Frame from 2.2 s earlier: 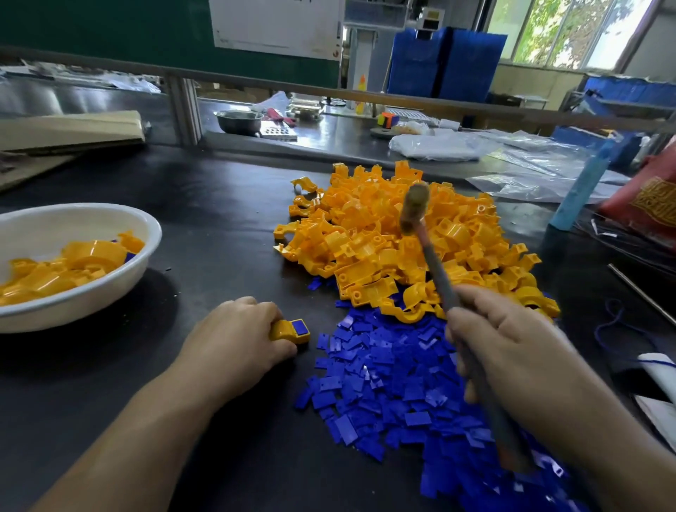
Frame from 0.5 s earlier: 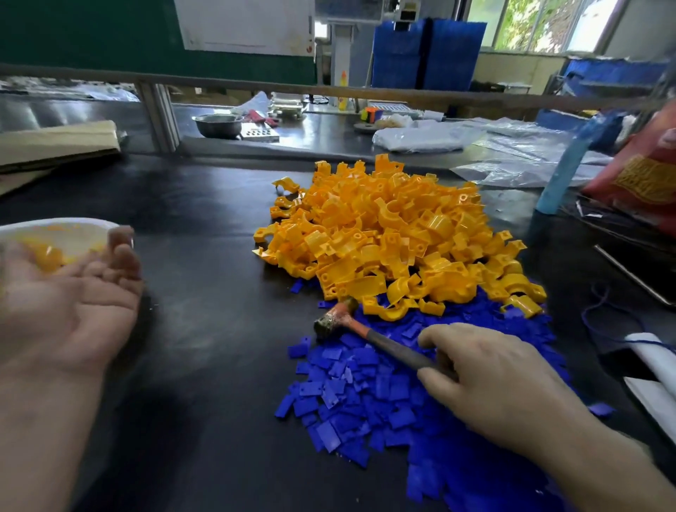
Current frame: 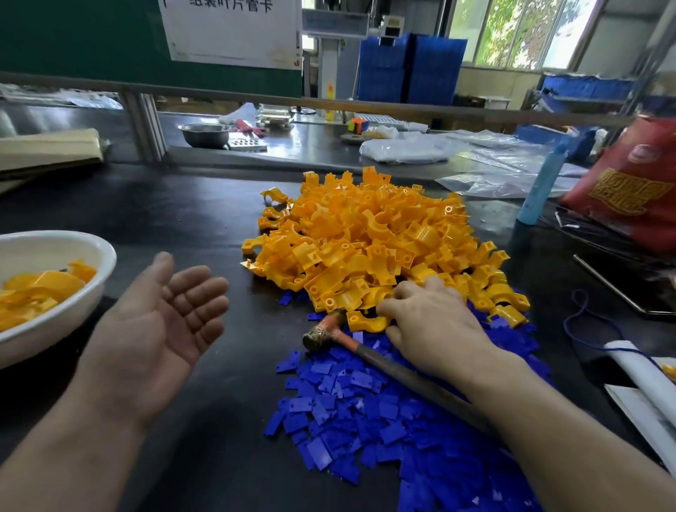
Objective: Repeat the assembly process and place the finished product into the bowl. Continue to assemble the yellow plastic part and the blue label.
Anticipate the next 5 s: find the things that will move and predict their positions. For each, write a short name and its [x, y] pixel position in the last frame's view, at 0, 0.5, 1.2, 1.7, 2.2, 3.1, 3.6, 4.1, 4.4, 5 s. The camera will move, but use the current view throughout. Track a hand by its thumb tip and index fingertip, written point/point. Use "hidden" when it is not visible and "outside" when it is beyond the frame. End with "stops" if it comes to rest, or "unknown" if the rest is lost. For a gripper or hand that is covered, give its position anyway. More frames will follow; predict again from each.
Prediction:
yellow plastic clamp: hidden [385, 281] [323, 338] [311, 346] [332, 354] [364, 378] [366, 385] [364, 389] [366, 390] [337, 374]
yellow plastic clamp: [367, 322] [381, 330] [364, 420] stops
small blue plastic label: hidden hidden hidden hidden [386, 347] [369, 346] [370, 351] [366, 351] [369, 352] [351, 341]
left hand: [168, 253]/[210, 272] [300, 315]/[307, 302] [330, 354]/[331, 307] [322, 333]/[335, 321] [339, 353]/[341, 322] [361, 357]/[368, 335] [363, 355]/[372, 343] [356, 354]/[368, 343] [359, 358]/[369, 348] [340, 337]/[350, 329]
right hand: [382, 317]/[371, 298] [387, 300]/[382, 301] [386, 386]/[395, 363] [381, 375]/[386, 371] [396, 341]/[385, 346] [372, 350]/[361, 339] [378, 358]/[364, 343] [375, 357]/[359, 344] [378, 358]/[363, 341] [378, 347]/[367, 324]

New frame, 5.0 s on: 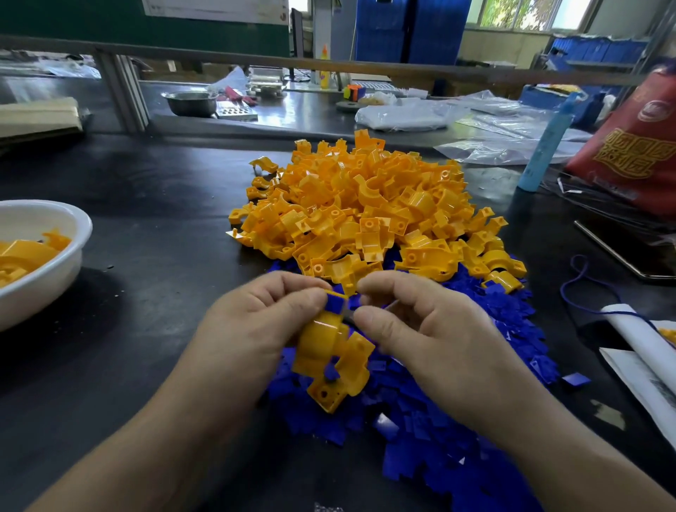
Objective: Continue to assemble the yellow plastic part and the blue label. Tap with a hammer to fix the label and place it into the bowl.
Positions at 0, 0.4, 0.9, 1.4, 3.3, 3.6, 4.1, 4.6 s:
small hammer with gray and orange handle: hidden [393, 335] [394, 295] [344, 307] [333, 281] stops
yellow plastic clamp: [319, 338] [245, 328] [241, 312] [245, 309] hidden hidden hidden hidden
yellow plastic clamp: [344, 375] [344, 375] [344, 375] [344, 375] [265, 450] [339, 330] [335, 321] [322, 312]
small blue plastic label: [334, 304] [263, 312] [260, 302] [260, 299] hidden hidden hidden hidden
left hand: [321, 300]/[333, 293] [250, 287]/[259, 300] [263, 318]/[237, 298] [261, 307]/[239, 298] [66, 206]/[103, 218] [288, 275]/[302, 297] [330, 330]/[330, 317] [310, 312]/[324, 285]
right hand: [361, 310]/[350, 286] [386, 342]/[376, 315] [395, 292]/[378, 305] [337, 307]/[312, 275] [275, 462]/[260, 445] [354, 312]/[326, 302] [357, 297]/[307, 305] [375, 308]/[362, 291]

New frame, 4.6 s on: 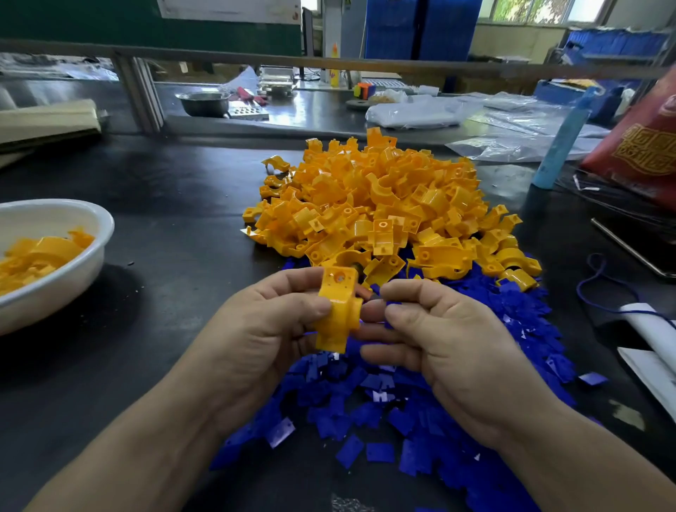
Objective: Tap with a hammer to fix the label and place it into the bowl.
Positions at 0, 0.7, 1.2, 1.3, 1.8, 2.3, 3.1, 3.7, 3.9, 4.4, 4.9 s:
small hammer with gray and orange handle: [350, 277] [350, 277] [350, 277] [350, 277] [350, 277] [421, 329] [380, 342] [361, 322] [354, 338] [448, 300] [425, 301]
yellow plastic clamp: [337, 308] [365, 330] [363, 341] [364, 342] [371, 350] [252, 330] [260, 311] [262, 311] [262, 311] [140, 214] hidden
small blue plastic label: [389, 306] [374, 304] [372, 306] [373, 307] [373, 314] [267, 307] [274, 304] [274, 304] [274, 305] hidden hidden
left hand: [326, 308]/[339, 282] [370, 341]/[366, 286] [377, 322]/[378, 299] [369, 315]/[379, 300] [360, 315]/[378, 310] [258, 292]/[269, 301] [280, 316]/[262, 300] [277, 313]/[260, 297] [279, 312]/[259, 299] [120, 199]/[154, 222] [96, 205]/[122, 207]
right hand: [390, 305]/[377, 288] [384, 306]/[377, 305] [385, 309]/[379, 297] [385, 311]/[372, 294] [386, 316]/[371, 301] [406, 335]/[414, 301] [371, 331]/[354, 316] [351, 327]/[341, 302] [341, 338]/[339, 324] [435, 302]/[444, 299] [381, 340]/[388, 302]

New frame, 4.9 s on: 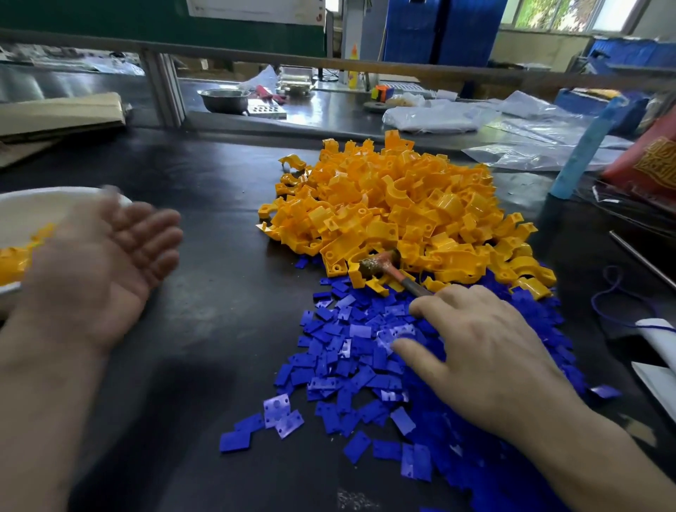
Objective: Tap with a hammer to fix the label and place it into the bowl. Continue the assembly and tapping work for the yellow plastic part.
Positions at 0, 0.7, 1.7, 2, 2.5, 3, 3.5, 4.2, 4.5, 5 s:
small hammer with gray and orange handle: [438, 303] [419, 286] stops
yellow plastic clamp: hidden hidden hidden [294, 300] [328, 289] [368, 309] [366, 304] [383, 317] [390, 321] [400, 338]
yellow plastic clamp: hidden hidden [299, 278] [322, 292] [377, 348] stops
small blue plastic label: hidden hidden hidden hidden hidden hidden [439, 308] [412, 303] [406, 298] [402, 302]
left hand: [123, 194]/[147, 197] [345, 325]/[350, 291] [284, 287]/[283, 252] [310, 311]/[306, 301] [304, 283]/[326, 294] [352, 325]/[366, 315] [352, 320]/[367, 310] [365, 332]/[385, 324] [377, 341]/[394, 332] [384, 327]/[395, 303]
right hand: [392, 339]/[399, 303] [378, 292]/[377, 262] [347, 293]/[344, 282] [350, 359]/[344, 321] [387, 303]/[378, 306] [416, 302]/[398, 285] [435, 320]/[419, 278] [416, 302]/[404, 279] [416, 301]/[404, 291] [420, 311]/[404, 289]

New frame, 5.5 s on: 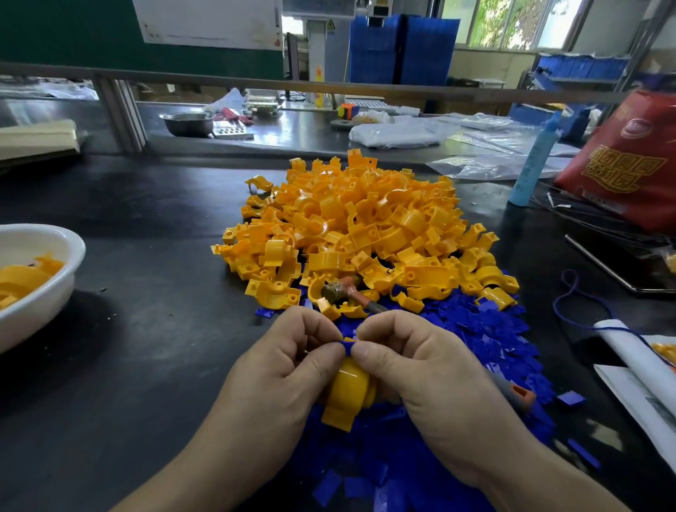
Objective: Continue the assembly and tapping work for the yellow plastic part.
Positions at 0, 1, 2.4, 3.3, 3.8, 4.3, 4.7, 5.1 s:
small hammer with gray and orange handle: [375, 307] [375, 307] [375, 307] [382, 323] [334, 374] [327, 369] [328, 358] [418, 322]
yellow plastic clamp: [348, 387] [335, 392] [342, 383] [239, 341] [235, 338] [238, 339] [237, 338] [34, 232]
small blue plastic label: [349, 347] [342, 346] [347, 348] [252, 328] [245, 329] [245, 330] [245, 329] [143, 324]
left hand: [335, 352]/[347, 334] [337, 353]/[335, 325] [333, 347]/[335, 316] [256, 348]/[231, 338] [237, 332]/[224, 345] [236, 332]/[227, 345] [237, 329]/[227, 341] [38, 233]/[64, 246]
right hand: [360, 355]/[347, 337] [358, 357]/[334, 331] [357, 337]/[337, 331] [385, 323]/[368, 316] [334, 368]/[323, 339] [329, 367]/[308, 329] [332, 355]/[314, 333] [415, 327]/[414, 296]

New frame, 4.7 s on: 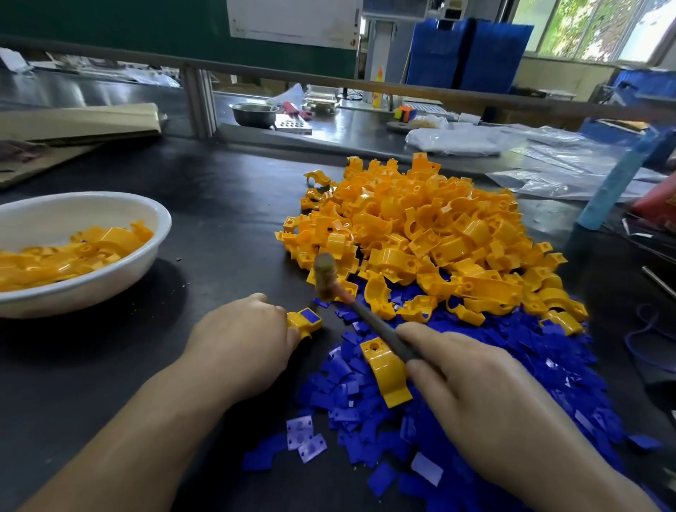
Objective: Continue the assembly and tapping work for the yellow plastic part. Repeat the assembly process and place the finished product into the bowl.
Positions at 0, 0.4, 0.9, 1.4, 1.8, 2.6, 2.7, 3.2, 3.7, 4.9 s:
small hammer with gray and orange handle: [410, 354] [488, 334] [455, 316] [455, 316] [455, 316] [455, 316] [455, 316] [455, 316] [455, 316] [475, 349]
yellow plastic clamp: [301, 322] [155, 200] [83, 262] stops
yellow plastic clamp: [387, 372] [387, 372] [386, 359] [359, 323] [366, 345] [379, 365] [379, 365] [396, 377] [408, 381] [294, 336]
small blue plastic label: [309, 315] [229, 295] [79, 259] stops
small blue plastic label: hidden hidden hidden hidden hidden [436, 358] [434, 359] [414, 347] [415, 343] [308, 320]
left hand: [300, 314]/[286, 323] [150, 202]/[170, 216] [314, 284]/[323, 295] [353, 303]/[358, 291] [377, 344]/[366, 308] [396, 357]/[387, 329] [393, 355]/[387, 327] [409, 372]/[406, 328] [408, 356]/[415, 338] [303, 298]/[312, 309]
right hand: [403, 352]/[386, 328] [480, 339]/[480, 307] [374, 371]/[373, 325] [407, 363]/[424, 290] [407, 365]/[413, 367] [436, 342]/[421, 334] [432, 348]/[415, 336] [423, 353]/[413, 336] [428, 352]/[408, 335] [459, 348]/[462, 320]

